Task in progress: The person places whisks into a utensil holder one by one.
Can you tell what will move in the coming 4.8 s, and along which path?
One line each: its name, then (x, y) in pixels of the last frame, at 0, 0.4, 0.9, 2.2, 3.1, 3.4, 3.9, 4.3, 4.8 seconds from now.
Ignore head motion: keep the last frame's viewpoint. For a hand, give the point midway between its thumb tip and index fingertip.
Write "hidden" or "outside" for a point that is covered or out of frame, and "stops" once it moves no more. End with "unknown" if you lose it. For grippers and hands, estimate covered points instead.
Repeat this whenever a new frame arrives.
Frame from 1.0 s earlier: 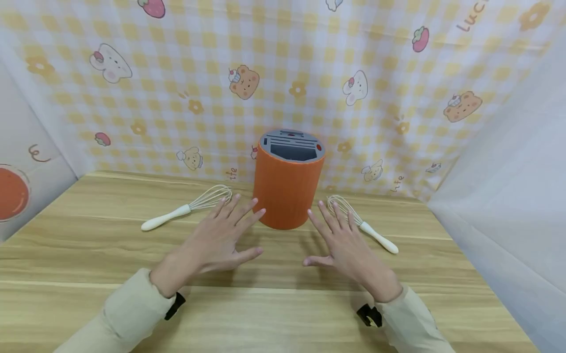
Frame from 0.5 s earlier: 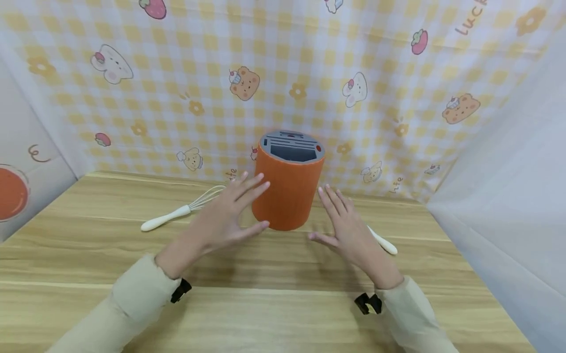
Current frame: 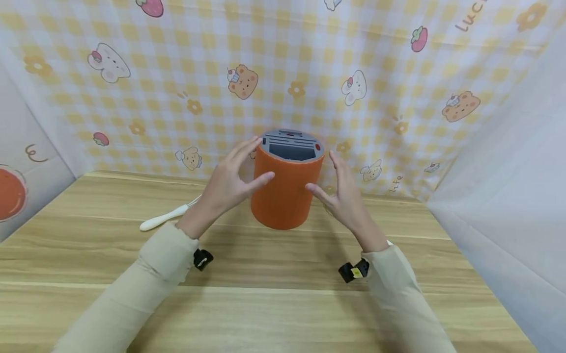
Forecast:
orange utensil holder with gray slotted top: (286, 182) (286, 182) (285, 182) (286, 183) (285, 190) (285, 194) (286, 198) (286, 203) (289, 210)
left hand: (264, 156) (264, 138) (262, 139) (262, 144) (261, 151) (261, 154) (261, 159) (261, 163) (262, 170)
right hand: (316, 167) (314, 146) (311, 146) (312, 149) (313, 155) (313, 158) (315, 164) (317, 169) (320, 177)

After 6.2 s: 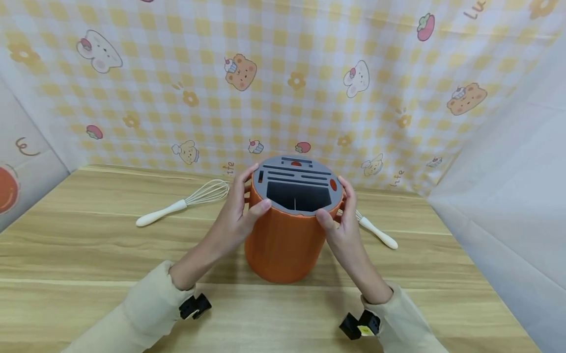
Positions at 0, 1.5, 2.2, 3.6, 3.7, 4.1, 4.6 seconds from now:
left hand: (259, 182) (259, 187) (261, 187) (193, 163) (190, 166) (183, 178) (183, 194)

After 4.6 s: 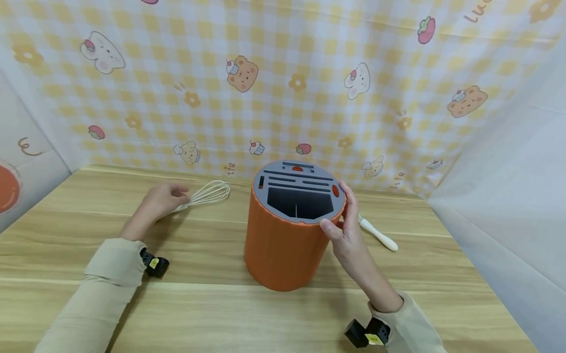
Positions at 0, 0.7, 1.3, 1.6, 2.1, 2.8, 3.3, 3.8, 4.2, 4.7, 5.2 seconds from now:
white whisk: (188, 203) (189, 201) (191, 195) (194, 184) (208, 163) (218, 127) (245, 128) (285, 163) (287, 178) (288, 188) (286, 198)
left hand: (184, 195) (187, 200) (190, 194) (191, 180) (202, 159) (212, 135) (239, 139) (275, 169) (276, 163) (280, 160) (285, 160)

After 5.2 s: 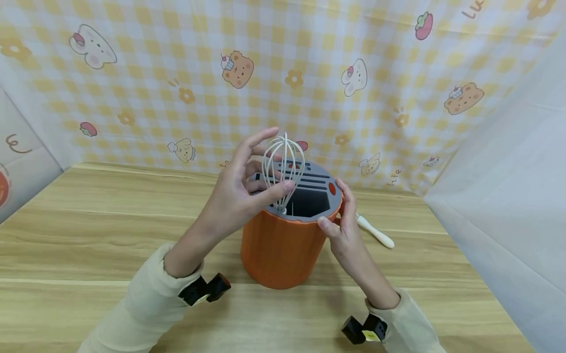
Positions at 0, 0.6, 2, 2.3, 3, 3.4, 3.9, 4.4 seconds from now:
left hand: (281, 158) (276, 162) (284, 183) (286, 181) (247, 164) (253, 178) stops

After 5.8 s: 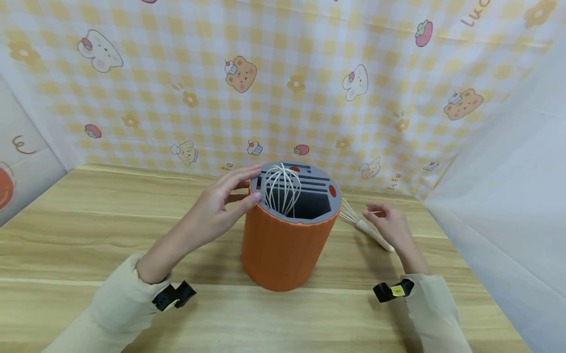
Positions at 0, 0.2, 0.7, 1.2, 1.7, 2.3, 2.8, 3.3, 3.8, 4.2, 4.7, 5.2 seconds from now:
white whisk: (358, 223) (358, 223) (359, 222) (359, 224) (366, 202) (391, 174) (424, 171) (396, 185) (368, 196) (357, 199) (352, 199) (340, 197)
right hand: (364, 208) (363, 216) (358, 222) (358, 224) (367, 205) (389, 183) (410, 176) (383, 185) (357, 192) (351, 196) (353, 194) (360, 182)

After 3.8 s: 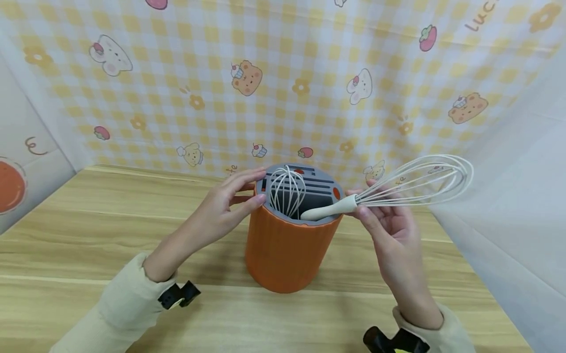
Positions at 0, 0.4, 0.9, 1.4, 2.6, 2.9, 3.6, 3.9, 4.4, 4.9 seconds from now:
white whisk: (371, 198) (361, 201) (356, 201) (344, 199) (324, 207) (320, 205) stops
right hand: (360, 195) (355, 198) (357, 197) (364, 185) (338, 193) (330, 200) (346, 191) (363, 188) (329, 206) (326, 206)

